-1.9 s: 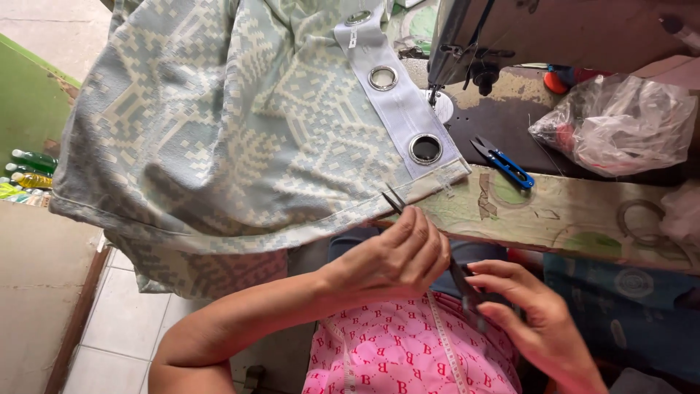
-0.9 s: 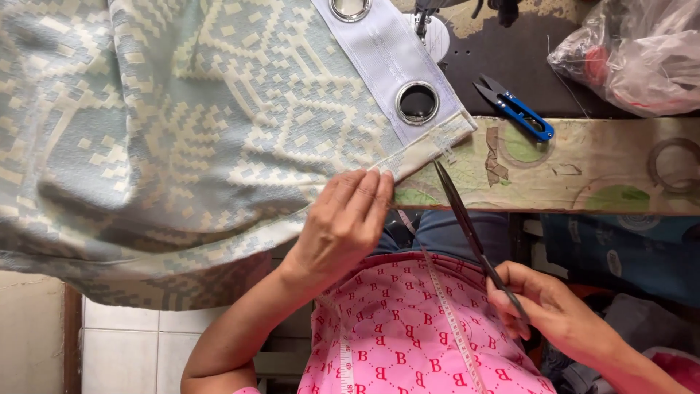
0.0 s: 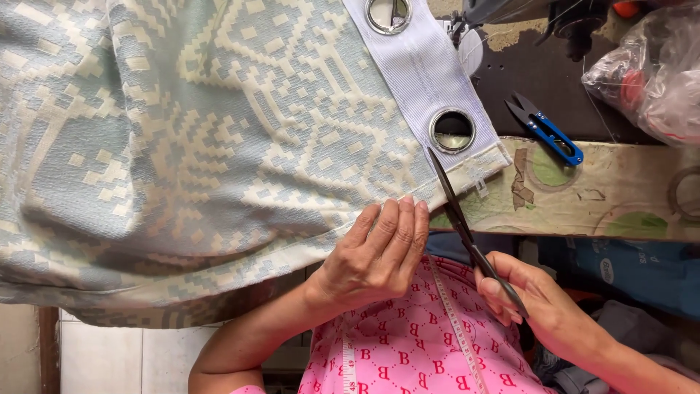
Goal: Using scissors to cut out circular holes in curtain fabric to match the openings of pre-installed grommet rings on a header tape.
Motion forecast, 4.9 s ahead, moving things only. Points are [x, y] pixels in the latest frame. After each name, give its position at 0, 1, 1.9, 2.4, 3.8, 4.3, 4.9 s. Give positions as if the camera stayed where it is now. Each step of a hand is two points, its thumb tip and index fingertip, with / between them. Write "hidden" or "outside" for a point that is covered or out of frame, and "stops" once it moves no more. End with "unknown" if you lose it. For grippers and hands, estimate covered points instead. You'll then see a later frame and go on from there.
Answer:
large black scissors: [468, 239] [475, 241] [474, 250] [471, 244] [469, 240] [465, 228] [465, 224]
patterned curtain with grommet header tape: [224, 142] [237, 137] [231, 139] [226, 138] [203, 134] stops
left hand: [413, 228]/[424, 204] [418, 218]/[432, 198] [427, 227]/[436, 205] [433, 229]/[436, 208] [397, 179]/[400, 134] [398, 165]/[400, 62] [397, 185]/[397, 60]
right hand: [483, 280]/[490, 295] [496, 284]/[508, 305] [483, 300]/[498, 316] [478, 288]/[496, 306] [482, 284]/[505, 303] [472, 267]/[498, 286] [475, 263]/[499, 282]

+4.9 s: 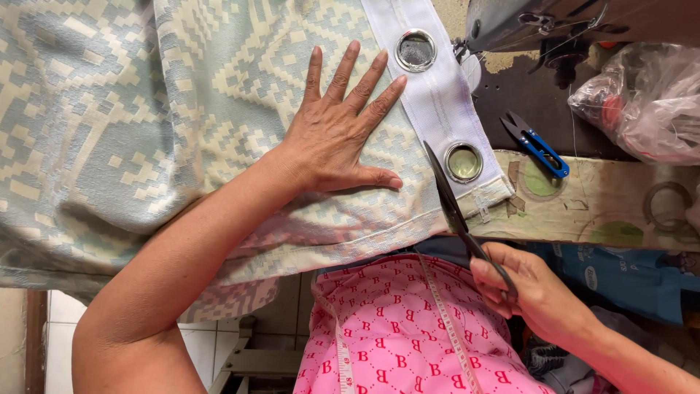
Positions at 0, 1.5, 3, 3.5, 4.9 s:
large black scissors: [463, 229] [445, 182] [436, 160] [438, 164] [567, 190]
patterned curtain with grommet header tape: [230, 140] [225, 135] [223, 127] [225, 126] [228, 140]
left hand: [403, 191]/[406, 80] [406, 173]/[381, 60] [406, 174]/[378, 58] [407, 173]/[377, 58] [467, 253]/[486, 217]
right hand: [472, 265]/[493, 282] [455, 211]/[477, 236] [441, 185]/[468, 209] [442, 190]/[469, 216] [576, 230]/[569, 215]

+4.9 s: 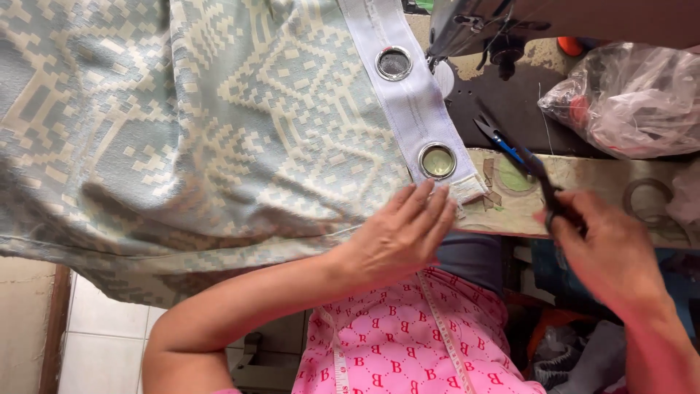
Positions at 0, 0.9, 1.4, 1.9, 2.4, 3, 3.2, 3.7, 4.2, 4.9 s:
large black scissors: [541, 184] [558, 149] [555, 142] stops
patterned curtain with grommet header tape: [224, 131] [222, 134] [201, 143] [201, 155] [203, 134] [212, 146] [209, 142] [207, 96] [203, 95] [216, 91]
left hand: [442, 239]/[456, 203] [397, 171]/[401, 154] [246, 84]/[252, 86] [264, 94]/[269, 99] [395, 175]/[417, 154] [334, 140]/[328, 107] [303, 21]/[313, 32] outside outside outside
right hand: [552, 222]/[546, 209] [581, 185]/[584, 166] [586, 183]/[587, 164] [590, 184]/[589, 165] [547, 197]/[551, 172] [400, 265]/[398, 279] [406, 266]/[394, 276] [398, 199]/[397, 150] [441, 224]/[421, 221] [434, 237]/[429, 212]

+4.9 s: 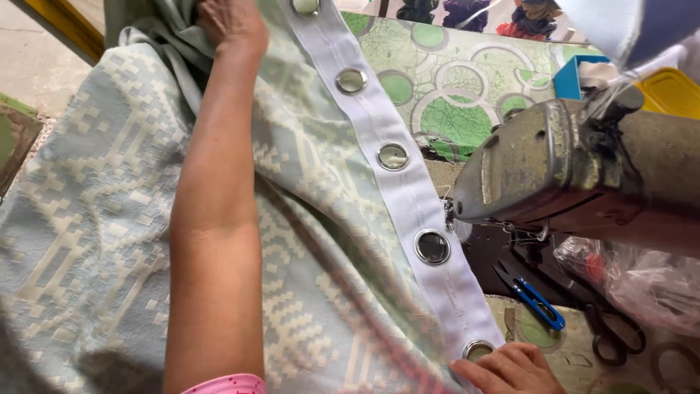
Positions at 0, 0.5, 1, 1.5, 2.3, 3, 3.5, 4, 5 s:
large black scissors: [581, 293] [581, 293] [581, 293] [581, 293] [581, 293] [581, 293] [581, 293] [581, 293] [610, 348]
patterned curtain with grommet header tape: [252, 219] [247, 232] [236, 240] [243, 247] [258, 240] [259, 232] [245, 253] [227, 276] [238, 310]
left hand: [267, 17]/[242, 3] [341, 98]/[327, 64] [355, 109]/[340, 72] [352, 116]/[335, 74] [363, 115]/[355, 79] unknown
right hand: outside/[455, 362] outside/[449, 360] [352, 383]/[331, 350] outside outside/[412, 342] outside/[400, 323] [542, 356]/[543, 326] [597, 359]/[588, 337] outside/[621, 387]

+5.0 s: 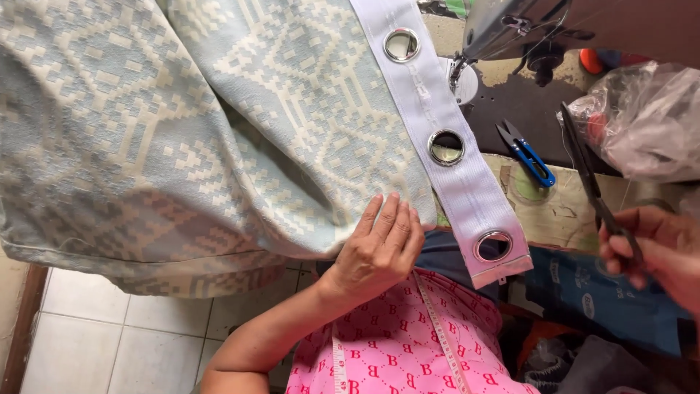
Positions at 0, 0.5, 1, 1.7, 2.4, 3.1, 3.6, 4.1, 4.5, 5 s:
large black scissors: [596, 200] [493, 257] [475, 242] [460, 229] [456, 216] [451, 209] [443, 194] [433, 175] [432, 164] [429, 160]
patterned curtain with grommet header tape: [230, 137] [244, 128] [246, 125] [239, 121] [237, 122] [235, 123] [231, 119] [230, 114] stops
left hand: [416, 224]/[416, 213] [415, 222]/[417, 213] [417, 220]/[420, 210] [410, 219]/[419, 207] [382, 153]/[394, 88] [382, 157]/[386, 79] [382, 159]/[373, 69] [383, 158]/[368, 64] stops
right hand: [612, 243]/[599, 235] [536, 297]/[536, 323] [496, 269]/[500, 296] [466, 264]/[482, 279] [470, 245]/[494, 266] [460, 238]/[486, 258] [449, 228]/[473, 242] [439, 201]/[467, 216] [439, 188]/[459, 208] [431, 186]/[456, 203]

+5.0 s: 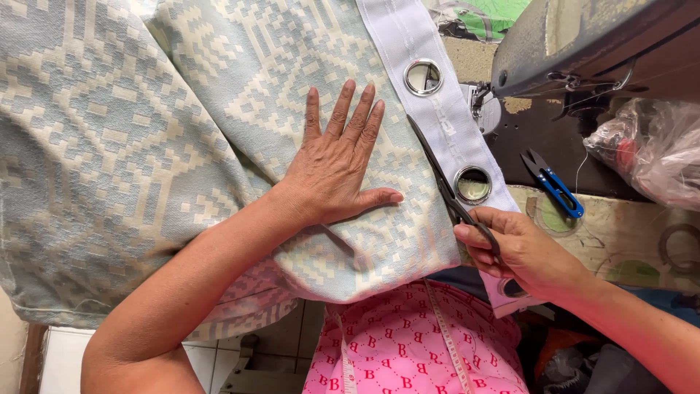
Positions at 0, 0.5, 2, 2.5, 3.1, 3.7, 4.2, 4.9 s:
large black scissors: [451, 198] [441, 178] [420, 135] [412, 117] [407, 110] [404, 110] [395, 82] [388, 68]
patterned curtain with grommet header tape: [243, 164] [242, 165] [233, 154] stops
left hand: [406, 203]/[384, 101] [405, 202]/[382, 99] [381, 138]/[359, 49] [380, 139]/[353, 45] [379, 139]/[352, 45] [378, 119]/[350, 44] [368, 87]/[332, 6] [368, 86]/[330, 5]
right hand: [456, 229]/[482, 245] [445, 205]/[472, 217] [426, 159]/[454, 175] [418, 137]/[437, 162] [411, 127]/[430, 150] [404, 127]/[429, 139] [395, 100]/[419, 119] [383, 85]/[416, 98]

